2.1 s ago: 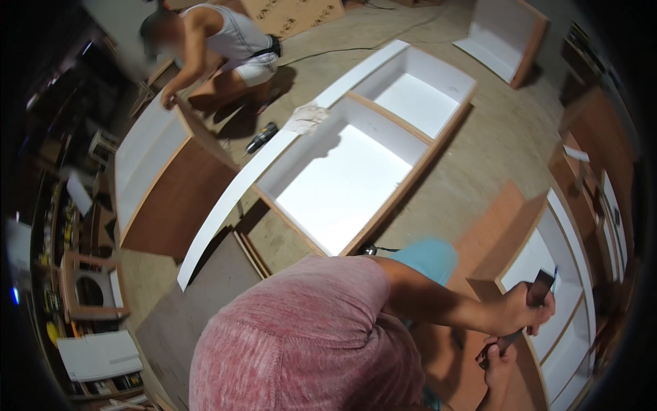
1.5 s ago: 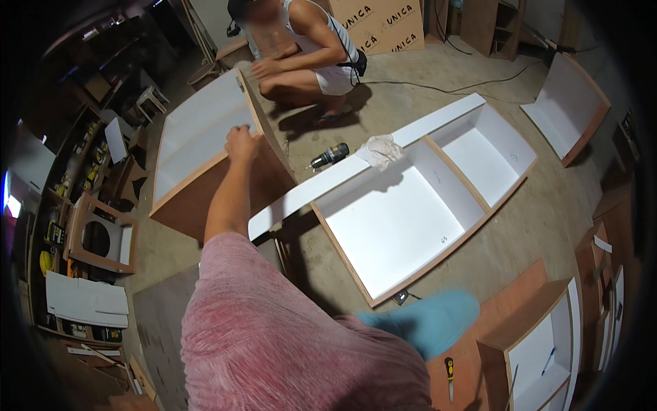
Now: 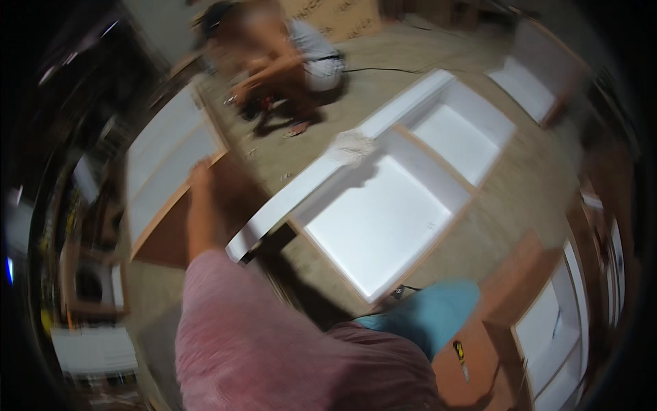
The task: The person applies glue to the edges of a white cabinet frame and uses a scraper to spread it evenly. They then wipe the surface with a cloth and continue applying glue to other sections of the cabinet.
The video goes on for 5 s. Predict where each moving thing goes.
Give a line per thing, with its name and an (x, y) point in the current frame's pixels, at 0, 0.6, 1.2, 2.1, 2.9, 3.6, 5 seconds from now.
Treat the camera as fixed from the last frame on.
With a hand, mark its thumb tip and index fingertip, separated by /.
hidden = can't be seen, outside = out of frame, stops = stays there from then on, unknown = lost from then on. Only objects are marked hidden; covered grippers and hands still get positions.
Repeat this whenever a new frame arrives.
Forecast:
left hand: (208, 160)/(205, 155) (307, 137)/(288, 117) (440, 307)/(461, 283) (454, 296)/(461, 272) (493, 296)/(492, 294) (459, 353)/(455, 349) (466, 357)/(464, 350)
right hand: (512, 409)/(514, 410) outside outside outside outside unknown

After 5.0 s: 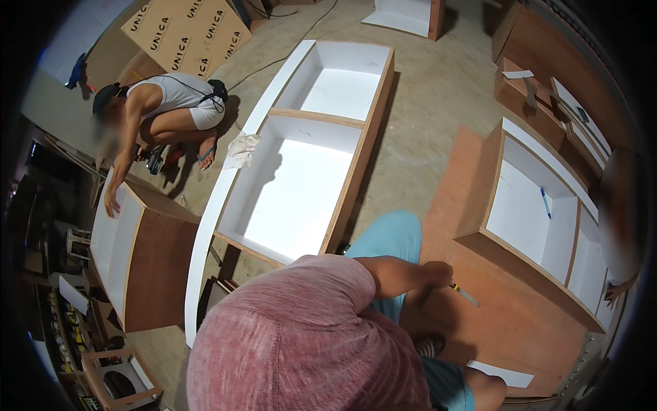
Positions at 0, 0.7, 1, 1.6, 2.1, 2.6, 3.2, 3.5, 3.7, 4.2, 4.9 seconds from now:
yellow glue bottle: (623, 208) (623, 208) (623, 208) (623, 208) (623, 208) (623, 208) (623, 208) (623, 208) (623, 208) (623, 208) (550, 58)
file with yellow and black handle: (459, 291) (455, 287) (459, 284) (450, 273) (457, 285) stops
left hand: (448, 286)/(443, 281) (448, 284)/(442, 282) (442, 271)/(433, 273) (437, 271)/(427, 261) (451, 244)/(449, 239) (407, 197)/(409, 219) (396, 195)/(405, 221) (388, 200)/(401, 224) (383, 202)/(395, 226) (436, 214)/(431, 223) (599, 121)/(574, 64)

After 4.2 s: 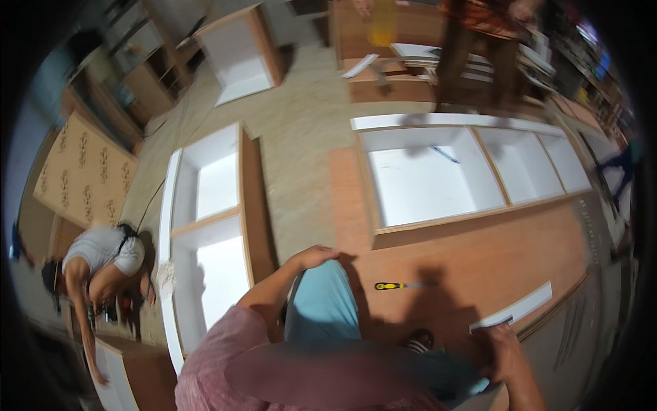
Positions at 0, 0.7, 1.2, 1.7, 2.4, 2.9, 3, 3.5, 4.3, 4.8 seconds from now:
yellow glue bottle: (383, 21) (370, 37) (368, 134) (332, 158) (221, 264) (47, 289) (48, 275) (59, 210) (73, 151) (106, 152)
glue-stained metal scraper: (441, 54) (441, 54) (441, 54) (519, 68) (499, 234) (457, 140) (449, 131) (350, 93) (260, 69) (230, 77)
left hand: (336, 249)/(340, 257) (406, 61)/(351, 34) (403, 157)/(376, 127) (365, 183)/(343, 150) (344, 376)/(237, 220) (65, 322)/(61, 277) (62, 297)/(58, 266) (80, 214)/(72, 226) (97, 142)/(87, 166) (124, 141)/(113, 168)
right hand: (474, 373)/(480, 336) (465, 374)/(459, 342) (491, 87)/(494, 98) (512, 74)/(496, 78) (583, 164)/(555, 166) outside outside (244, 2)/(242, 13) (183, 9)/(179, 17) (158, 30)/(154, 40)

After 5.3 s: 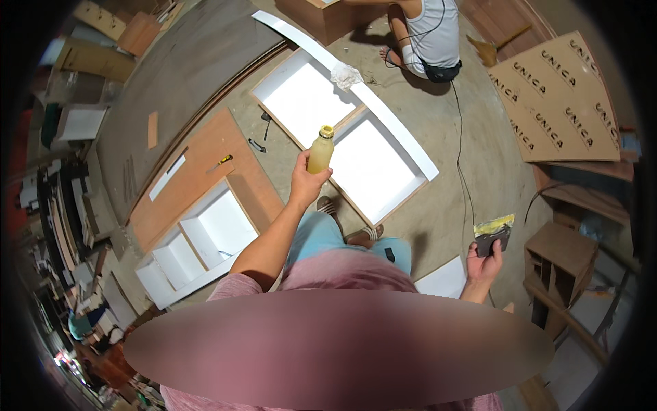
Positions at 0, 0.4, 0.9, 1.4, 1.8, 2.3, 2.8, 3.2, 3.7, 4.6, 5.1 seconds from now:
yellow glue bottle: (320, 151) (321, 159) (325, 129) (344, 108) (348, 105) (348, 104) (345, 101) (345, 100) (350, 98) stops
glue-stained metal scraper: (493, 234) (430, 182) (407, 131) (408, 130) (406, 130) (406, 130) (404, 130) (404, 131) (407, 128) stops
left hand: (329, 171)/(316, 153) (330, 171)/(318, 158) (325, 140)/(317, 127) (338, 118)/(336, 106) (341, 113)/(339, 100) (338, 111)/(340, 98) (334, 106)/(339, 95) (333, 104)/(339, 94) (338, 98)/(338, 94) (342, 108)/(347, 96) (340, 106)/(346, 94)
right hand: (494, 242)/(494, 230) (437, 184)/(432, 177) (412, 132)/(409, 129) (413, 131)/(410, 127) (410, 131)/(408, 127) (410, 131)/(408, 127) (408, 131)/(407, 127) (408, 132)/(406, 128) (411, 129)/(407, 125) (416, 131)/(413, 127) (413, 131)/(411, 127)

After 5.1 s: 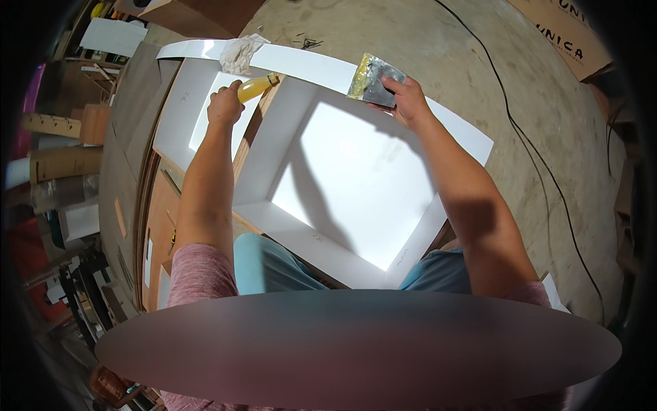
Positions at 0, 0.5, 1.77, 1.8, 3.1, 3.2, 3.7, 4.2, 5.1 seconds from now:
yellow glue bottle: (255, 88) (252, 88) (252, 86) (253, 86) (247, 100) (245, 104) (240, 116) (233, 133) (224, 163)
left hand: (239, 107)/(239, 83) (236, 104)/(238, 82) (236, 104)/(237, 81) (236, 104)/(237, 81) (237, 119)/(235, 96) (236, 122)/(233, 99) (230, 135)/(228, 112) (222, 152)/(220, 130) (212, 180)/(210, 160)
right hand: (382, 78)/(379, 75) (381, 77)/(376, 74) (380, 76)/(376, 74) (380, 76)/(376, 74) (382, 76)/(379, 74) (383, 75)/(379, 73) (385, 74)/(381, 72) (388, 74)/(382, 70) (394, 71)/(388, 67)

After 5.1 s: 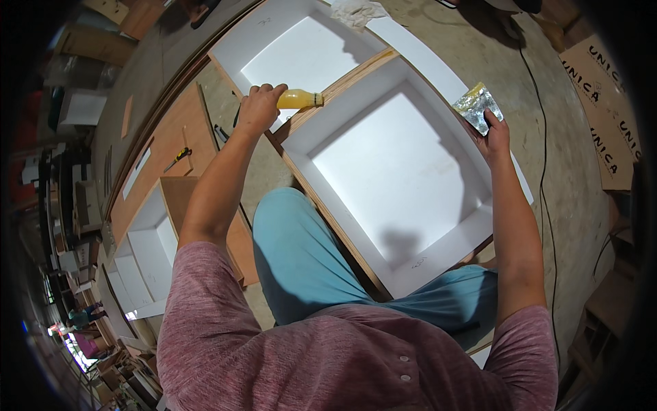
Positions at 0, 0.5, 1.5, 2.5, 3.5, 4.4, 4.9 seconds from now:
yellow glue bottle: (297, 100) (284, 109) (263, 131) (268, 141) (267, 135) (267, 159) (272, 157)
glue-stained metal scraper: (477, 108) (478, 109) (477, 111) (419, 106) (299, 131) (314, 114) (341, 105)
left hand: (275, 110)/(285, 89) (261, 121)/(271, 99) (242, 142)/(250, 120) (262, 160)/(253, 137) (271, 154)/(259, 133) (276, 164)/(263, 156) (281, 167)/(265, 159)
right hand: (486, 109)/(482, 103) (486, 109)/(481, 103) (485, 110)/(480, 105) (426, 111)/(423, 101) (318, 142)/(302, 130) (335, 116)/(324, 113) (348, 107)/(343, 99)

